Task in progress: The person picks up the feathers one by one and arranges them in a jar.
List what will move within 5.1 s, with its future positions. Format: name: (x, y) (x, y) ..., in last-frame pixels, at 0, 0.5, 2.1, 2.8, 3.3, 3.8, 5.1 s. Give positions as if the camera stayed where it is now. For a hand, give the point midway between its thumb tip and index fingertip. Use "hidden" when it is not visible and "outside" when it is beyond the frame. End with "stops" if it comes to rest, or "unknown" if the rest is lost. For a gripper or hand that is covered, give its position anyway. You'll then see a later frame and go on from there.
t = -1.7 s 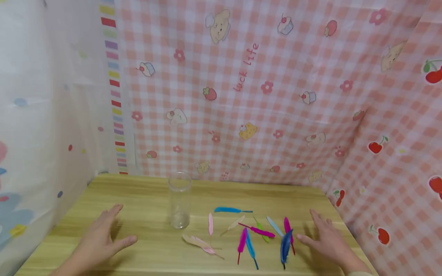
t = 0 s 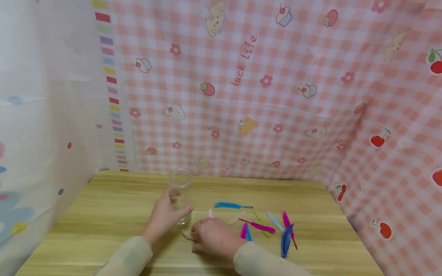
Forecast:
slim beige feather: (235, 219) hidden (226, 226) (218, 231) hidden hidden hidden
right hand: (195, 238) (216, 220) (228, 220) (221, 223) (217, 226) (223, 190) (185, 166)

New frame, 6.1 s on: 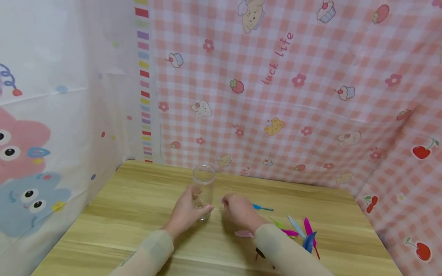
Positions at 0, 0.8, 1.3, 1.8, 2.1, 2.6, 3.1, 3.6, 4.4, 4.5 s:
blue feather: (256, 207) (256, 207) (240, 204) (238, 207) (239, 209) (240, 210) (231, 189) (209, 169) (213, 164) (211, 170)
right hand: (221, 199) (220, 158) (239, 201) (236, 198) (235, 207) (238, 207) (228, 173) (217, 155) (220, 149) (216, 153)

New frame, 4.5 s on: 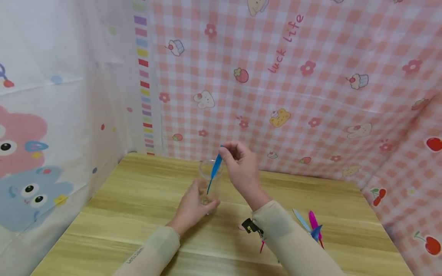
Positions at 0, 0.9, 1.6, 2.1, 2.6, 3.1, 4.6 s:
blue feather: (215, 169) (221, 149) (227, 200) stops
pale pink feather: (242, 227) (242, 227) (242, 227) (245, 233) (243, 229) (245, 233) (242, 211)
right hand: (219, 147) (230, 128) (231, 158) (243, 227) (244, 228) (250, 230) (245, 202)

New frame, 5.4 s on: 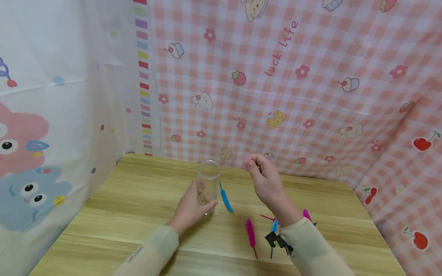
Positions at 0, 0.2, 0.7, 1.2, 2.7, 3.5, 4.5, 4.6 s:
blue feather: (225, 199) (225, 199) (225, 199) (225, 199) (225, 199) (225, 197) (225, 151) (226, 151)
pale pink feather: (247, 160) (245, 156) (239, 156) (243, 153) (218, 163) hidden hidden hidden
right hand: (244, 163) (242, 160) (240, 152) (240, 151) (217, 158) (225, 202) (240, 155) (241, 153)

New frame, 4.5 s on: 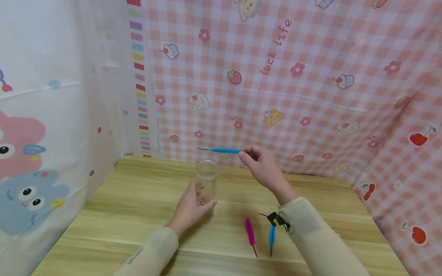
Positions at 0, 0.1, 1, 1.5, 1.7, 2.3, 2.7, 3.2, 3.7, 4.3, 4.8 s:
blue feather: (222, 150) (223, 151) (229, 161) (228, 162) (232, 162) (237, 162) (219, 168) (206, 197) stops
magenta feather: (250, 234) (250, 234) (250, 234) (250, 234) (250, 234) (250, 234) (250, 234) (250, 234) (251, 235) (251, 236) (250, 222)
right hand: (237, 154) (238, 152) (244, 157) (241, 158) (248, 159) (254, 160) (232, 165) (239, 195) (243, 221) (240, 220) (240, 202)

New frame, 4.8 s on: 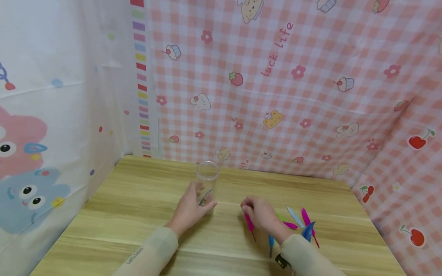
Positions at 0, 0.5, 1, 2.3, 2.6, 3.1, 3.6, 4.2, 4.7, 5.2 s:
magenta feather: (249, 223) (235, 165) (221, 166) (215, 173) (211, 177) stops
lime green feather: (280, 217) (280, 217) (280, 217) (280, 217) (280, 217) (280, 217) hidden hidden hidden (264, 195)
magenta feather: (288, 225) (288, 225) (288, 225) (288, 225) (288, 225) (288, 225) (288, 225) (266, 214) (274, 223) (274, 225)
right hand: (240, 203) (245, 155) (229, 158) (219, 160) (227, 166) (268, 208) (265, 206) (265, 213) (263, 203) (255, 178)

